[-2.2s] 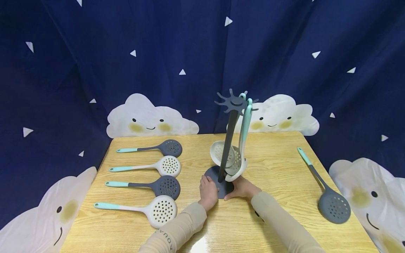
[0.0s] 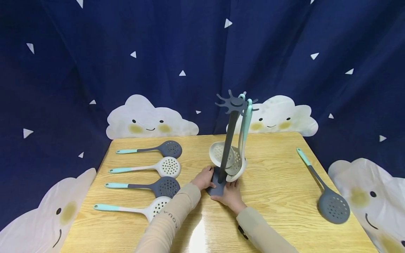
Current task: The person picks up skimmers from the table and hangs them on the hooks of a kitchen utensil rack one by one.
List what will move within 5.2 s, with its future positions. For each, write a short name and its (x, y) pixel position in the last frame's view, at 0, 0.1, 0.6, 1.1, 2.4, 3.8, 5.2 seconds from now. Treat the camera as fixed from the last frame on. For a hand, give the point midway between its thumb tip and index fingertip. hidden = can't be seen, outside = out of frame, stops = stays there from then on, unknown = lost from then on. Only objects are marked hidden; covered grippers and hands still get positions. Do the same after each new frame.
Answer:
left hand: (216, 177) (216, 177) (216, 178) (216, 178) (216, 179) (216, 180) (199, 135)
right hand: (221, 186) (221, 186) (220, 185) (221, 185) (224, 185) (225, 185) (272, 166)

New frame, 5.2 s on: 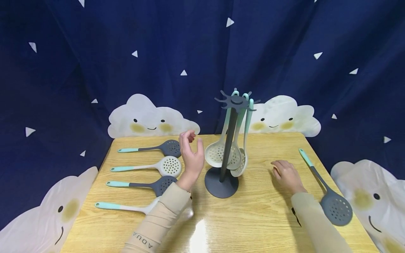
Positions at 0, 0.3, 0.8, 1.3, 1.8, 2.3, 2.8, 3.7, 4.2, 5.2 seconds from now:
dark gray skimmer with mint handle: (327, 188) (327, 188) (327, 188) (327, 188) (326, 187) (322, 187) (318, 186) (312, 176) (300, 160) (280, 150)
left hand: (199, 135) (205, 120) (222, 108) (224, 108) stops
right hand: (274, 167) (292, 165) (310, 165) (316, 171) (317, 175) (315, 177) (311, 175) (305, 163) (298, 149) (280, 143)

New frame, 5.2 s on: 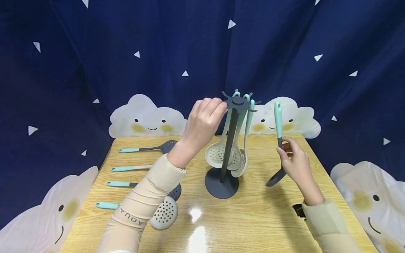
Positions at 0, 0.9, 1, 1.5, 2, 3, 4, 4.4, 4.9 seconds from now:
dark gray skimmer with mint handle: (281, 150) (265, 152) (264, 152) (259, 152) (254, 153) (246, 149) stops
right hand: (281, 144) (265, 149) (264, 149) (260, 150) (254, 150) (247, 149) (244, 147) (258, 128) (262, 104)

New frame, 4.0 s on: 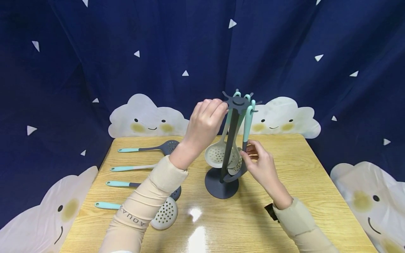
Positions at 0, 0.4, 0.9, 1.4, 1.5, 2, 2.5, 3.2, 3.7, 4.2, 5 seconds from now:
white skimmer with mint handle: (160, 213) (160, 213) (160, 213) (160, 213) (160, 213) (160, 213) (160, 213) (160, 213) (160, 213) (143, 211) (142, 210)
left hand: (228, 107) (228, 107) (228, 107) (228, 108) (228, 108) (224, 114) (190, 132) (130, 171) (114, 192) (115, 199) (112, 205)
right hand: (244, 148) (258, 128) (263, 104) stops

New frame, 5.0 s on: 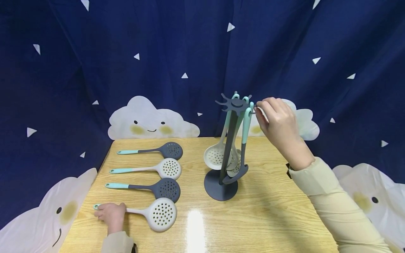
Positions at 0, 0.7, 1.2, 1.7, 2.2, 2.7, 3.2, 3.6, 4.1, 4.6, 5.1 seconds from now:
white skimmer with mint handle: (141, 212) (141, 210) (142, 200) (156, 186) (175, 176) (191, 169) (210, 161) (222, 161) (227, 159) (228, 159) (230, 154)
left hand: (111, 207) (111, 205) (119, 180) (140, 162) (169, 147) (194, 140) (216, 136) (229, 135) (235, 134) stops

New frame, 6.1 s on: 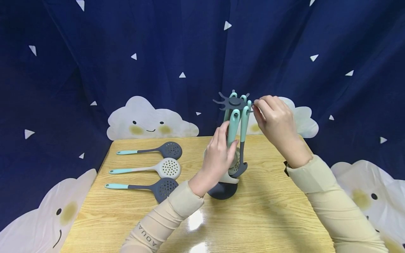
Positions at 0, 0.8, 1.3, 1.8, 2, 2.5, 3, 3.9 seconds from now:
left hand: (235, 131) (198, 137) (152, 153) (124, 172) (120, 179) (119, 185) (124, 187) (128, 180)

